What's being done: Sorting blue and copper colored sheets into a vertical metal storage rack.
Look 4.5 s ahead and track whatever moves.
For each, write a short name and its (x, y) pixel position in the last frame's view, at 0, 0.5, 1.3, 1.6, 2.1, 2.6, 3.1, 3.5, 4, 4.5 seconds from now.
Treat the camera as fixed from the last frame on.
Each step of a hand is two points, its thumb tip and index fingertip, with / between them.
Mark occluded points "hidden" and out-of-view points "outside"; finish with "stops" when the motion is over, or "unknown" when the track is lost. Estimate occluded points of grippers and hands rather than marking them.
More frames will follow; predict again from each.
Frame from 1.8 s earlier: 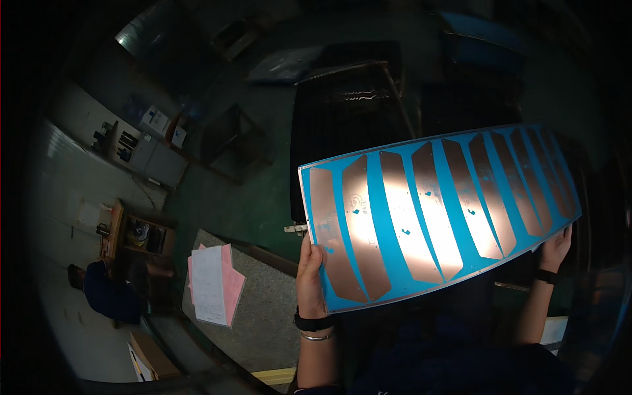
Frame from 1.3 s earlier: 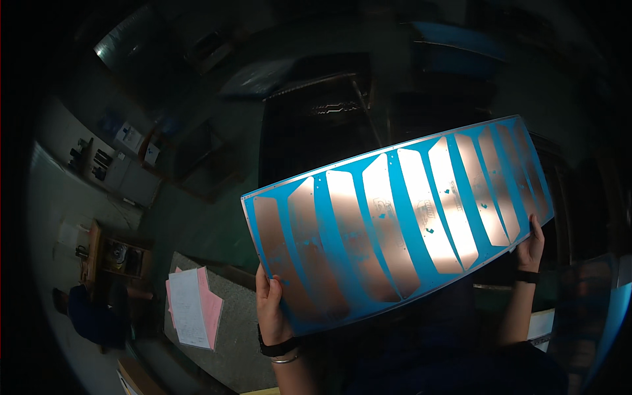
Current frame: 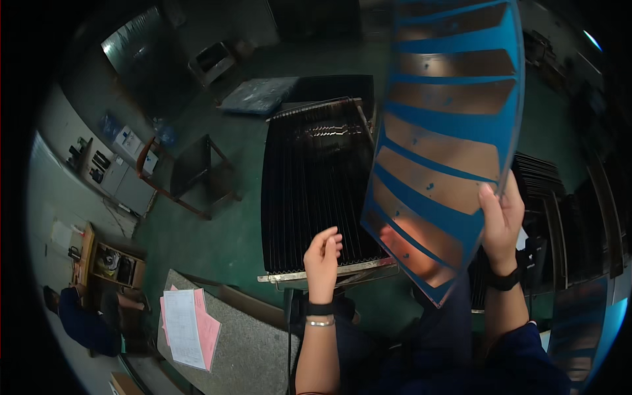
blue and copper patterned sheet: (446, 133) (361, 152) (355, 171) hidden hidden hidden hidden hidden hidden hidden
blue and copper patterned sheet: hidden hidden hidden (328, 158) (397, 193) (419, 230) (426, 246) (425, 254) (420, 281) (349, 243)
left hand: (332, 237)/(335, 229) (361, 220)/(350, 205) (355, 222)/(352, 222) (318, 189)/(322, 192) (268, 265)/(296, 248) (317, 298)/(318, 277) (266, 305)/(268, 295) (231, 308)/(233, 295) (226, 300)/(222, 279) (255, 297)/(271, 271)
right hand: (485, 187)/(482, 161) (378, 151)/(371, 124) (367, 189)/(360, 175) (397, 189)/(391, 169) (454, 207)/(445, 195) (504, 222)/(498, 212) (534, 253)/(532, 235) (550, 239)/(537, 230) (544, 237)/(541, 223) (495, 245)/(487, 242)

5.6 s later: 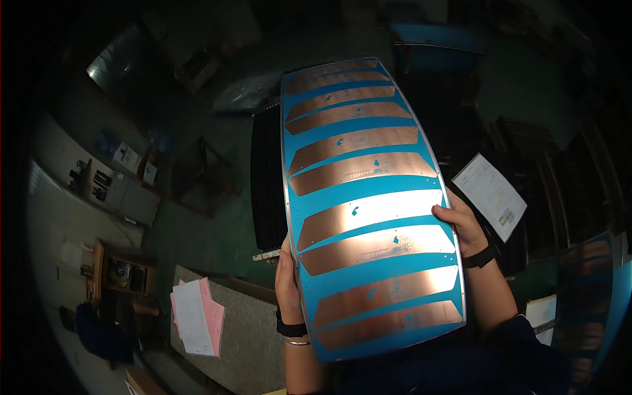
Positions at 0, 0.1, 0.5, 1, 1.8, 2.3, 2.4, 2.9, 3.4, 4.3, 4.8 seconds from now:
blue and copper patterned sheet: (363, 183) (378, 176) (397, 168) (412, 193) (432, 111) (328, 119) (322, 125) (330, 132) (329, 135) (325, 129) (327, 142)
left hand: (291, 254)/(299, 234) (274, 258)/(292, 231) (310, 279)/(312, 261) (264, 286)/(266, 276) (329, 257)/(333, 247) (304, 194)/(305, 189) (318, 194)/(318, 185) (333, 194)/(327, 184) (334, 194)/(327, 191) (333, 195)/(329, 200) (340, 201)/(332, 200)
right hand: (438, 207)/(421, 188) (443, 204)/(429, 183) (455, 212)/(447, 191) (513, 210)/(511, 186) (407, 241)/(411, 232) (355, 153)/(351, 123) (347, 149)/(343, 120) (344, 133)/(336, 106) (344, 132)/(337, 106) (343, 135)/(337, 105) (335, 159)/(333, 133)

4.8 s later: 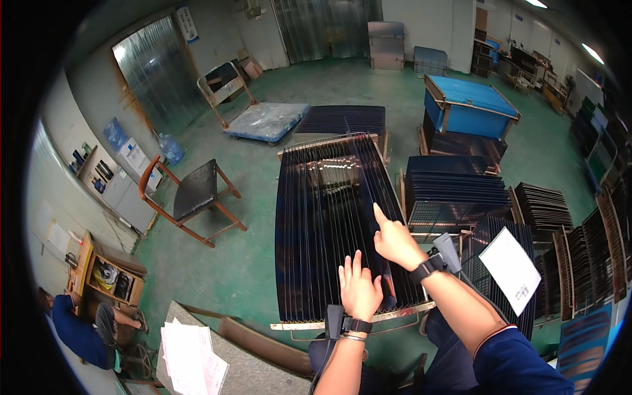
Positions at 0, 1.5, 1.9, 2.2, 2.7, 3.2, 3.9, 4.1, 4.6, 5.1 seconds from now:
blue and copper patterned sheet: hidden (490, 251) (481, 299) (475, 303) (481, 306) (464, 343) (451, 325) (453, 328) (464, 313) (475, 303)
left hand: (377, 276)/(368, 274) (352, 344)/(353, 321) (301, 352)/(302, 340) (277, 351)/(282, 342) (240, 362)/(243, 353) (303, 374)/(309, 346) (333, 379)/(324, 349) (329, 380)/(319, 351) (307, 374)/(298, 351) (291, 370)/(280, 352)
right hand: (382, 234)/(382, 203) (517, 303)/(515, 279) (571, 301)/(567, 286) (567, 305)/(562, 291) (570, 298)/(568, 285) (564, 293)/(559, 281) (557, 300)/(553, 292) (559, 300)/(555, 291) (554, 307)/(553, 292) (553, 314)/(550, 293)

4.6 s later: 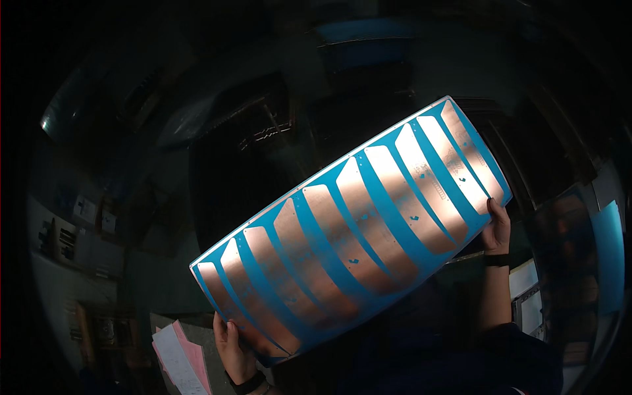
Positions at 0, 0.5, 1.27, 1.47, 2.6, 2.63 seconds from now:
blue and copper patterned sheet: (355, 227) (365, 213) (372, 259) (372, 250) (255, 141) (250, 145)
left hand: (231, 322)/(223, 305) (225, 326)/(218, 314) (208, 332)/(200, 323) (217, 327)/(210, 316) (236, 241)/(239, 236) (233, 233)/(235, 229)
right hand: (492, 200)/(487, 186) (486, 207)/(476, 185) (508, 170)/(498, 157) (506, 181)/(494, 169) (281, 144)/(274, 130) (271, 147)/(263, 132)

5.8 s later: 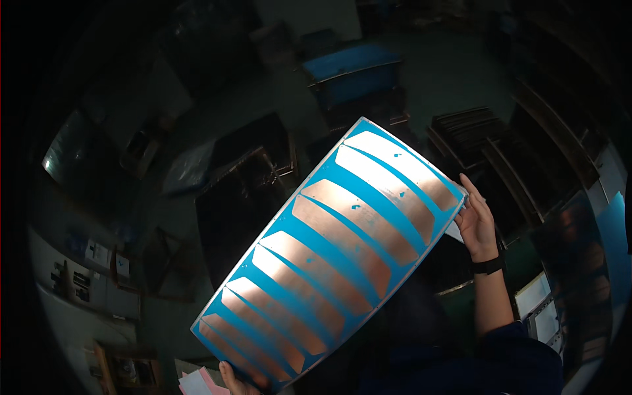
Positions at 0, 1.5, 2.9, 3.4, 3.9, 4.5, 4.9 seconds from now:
blue and copper patterned sheet: (326, 252) (259, 281) (347, 256) (353, 263) (334, 271) (332, 255) (323, 262)
left hand: (224, 364)/(227, 352) (210, 350)/(207, 323) (269, 336)/(264, 315) (272, 333)/(269, 313) (246, 350)/(242, 336) (225, 368)/(230, 363) (210, 369)/(221, 372)
right hand: (474, 193)/(462, 177) (411, 223)/(398, 225) (465, 207)/(455, 199) (467, 213)/(457, 203) (480, 207)/(472, 193) (457, 235)/(442, 212) (479, 194)/(454, 194)

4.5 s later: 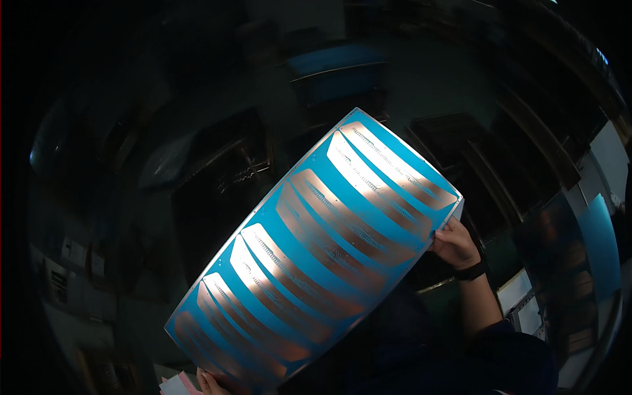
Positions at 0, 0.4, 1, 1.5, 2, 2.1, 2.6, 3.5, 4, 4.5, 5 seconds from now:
blue and copper patterned sheet: (311, 252) (303, 259) (319, 295) (333, 285) (272, 177) (241, 174) (219, 221) (229, 215) (239, 226) hidden hidden
blue and copper patterned sheet: hidden hidden hidden hidden hidden hidden hidden hidden hidden (177, 222) (311, 200)
left hand: (205, 374)/(210, 368) (190, 375)/(201, 377) (204, 373)/(197, 368) (208, 367)/(212, 347) (263, 316)/(265, 302) (258, 315)/(267, 308) (238, 266)/(236, 259) (258, 265)/(249, 262) (261, 271)/(259, 274) (152, 327)/(160, 309) (217, 330)/(231, 304)
right hand: (439, 231)/(422, 209) (460, 192)/(434, 191) (461, 174)/(446, 167) (458, 183)/(438, 177) (325, 245)/(320, 210) (305, 212)/(293, 186) (234, 216)/(216, 185) (236, 202)/(222, 182) (262, 245)/(245, 224) (314, 209)/(303, 196) (382, 219)/(373, 201)

